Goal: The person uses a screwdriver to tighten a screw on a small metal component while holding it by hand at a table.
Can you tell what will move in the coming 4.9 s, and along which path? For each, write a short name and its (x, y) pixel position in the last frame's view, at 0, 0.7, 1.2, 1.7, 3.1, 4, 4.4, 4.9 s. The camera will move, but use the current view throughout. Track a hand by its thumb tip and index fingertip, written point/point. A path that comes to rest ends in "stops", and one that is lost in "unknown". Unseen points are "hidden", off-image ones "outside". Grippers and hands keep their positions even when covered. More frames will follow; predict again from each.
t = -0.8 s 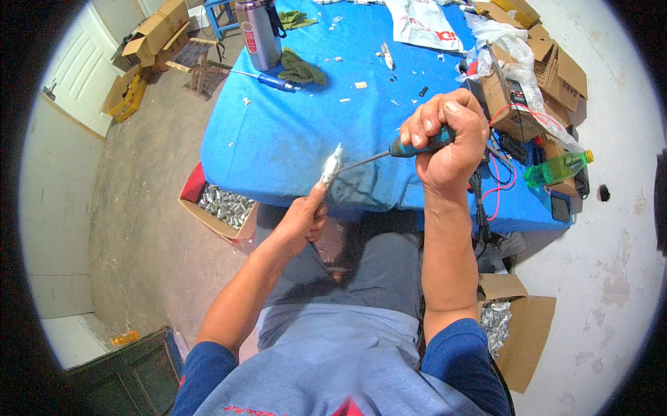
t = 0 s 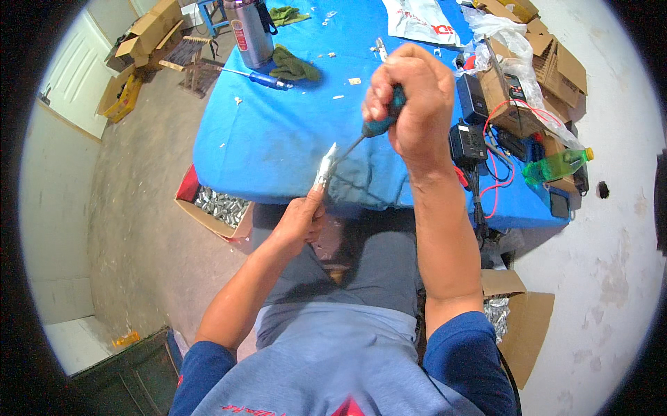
teal-handled screwdriver: (369, 131) (344, 120) (389, 152) (402, 138) (330, 147) (409, 184) (390, 233) (379, 229)
small white and silver metal component: (325, 168) (321, 170) (327, 168) (318, 172) (333, 167) (339, 165) stops
left hand: (318, 183)/(310, 216) (310, 178)/(303, 208) (315, 183)/(307, 213) (305, 183)/(310, 215) (311, 162)/(297, 177) (319, 177)/(305, 178) stops
right hand: (393, 58)/(390, 82) (324, 63)/(334, 82) (425, 106)/(422, 128) (425, 179)/(414, 161) (360, 174)/(348, 159) (423, 220)/(428, 193) (410, 260)/(409, 239) (398, 256)/(397, 236)

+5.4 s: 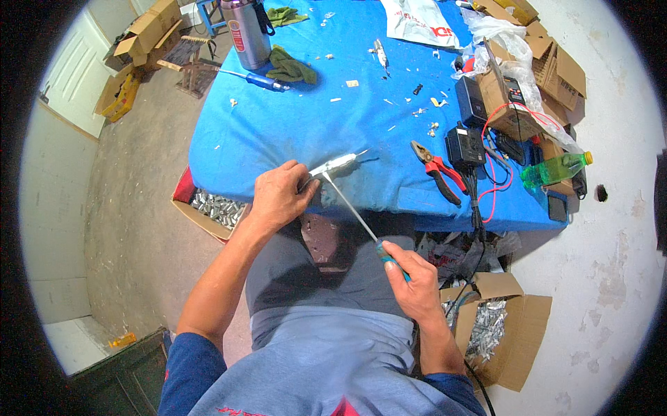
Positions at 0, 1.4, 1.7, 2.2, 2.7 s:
teal-handled screwdriver: (373, 236) (378, 212) (383, 215) (417, 200) (384, 145)
small white and silver metal component: (332, 164) (328, 158) (327, 161) (320, 155) (320, 167)
left hand: (315, 183)/(300, 183) (315, 179)/(301, 182) (315, 181)/(300, 187) (309, 173)/(295, 179) (309, 195)/(293, 212)
right hand: (390, 265)/(388, 245) (400, 230)/(395, 217) (406, 220)/(393, 214) (431, 234)/(431, 215) (376, 177)/(401, 157)

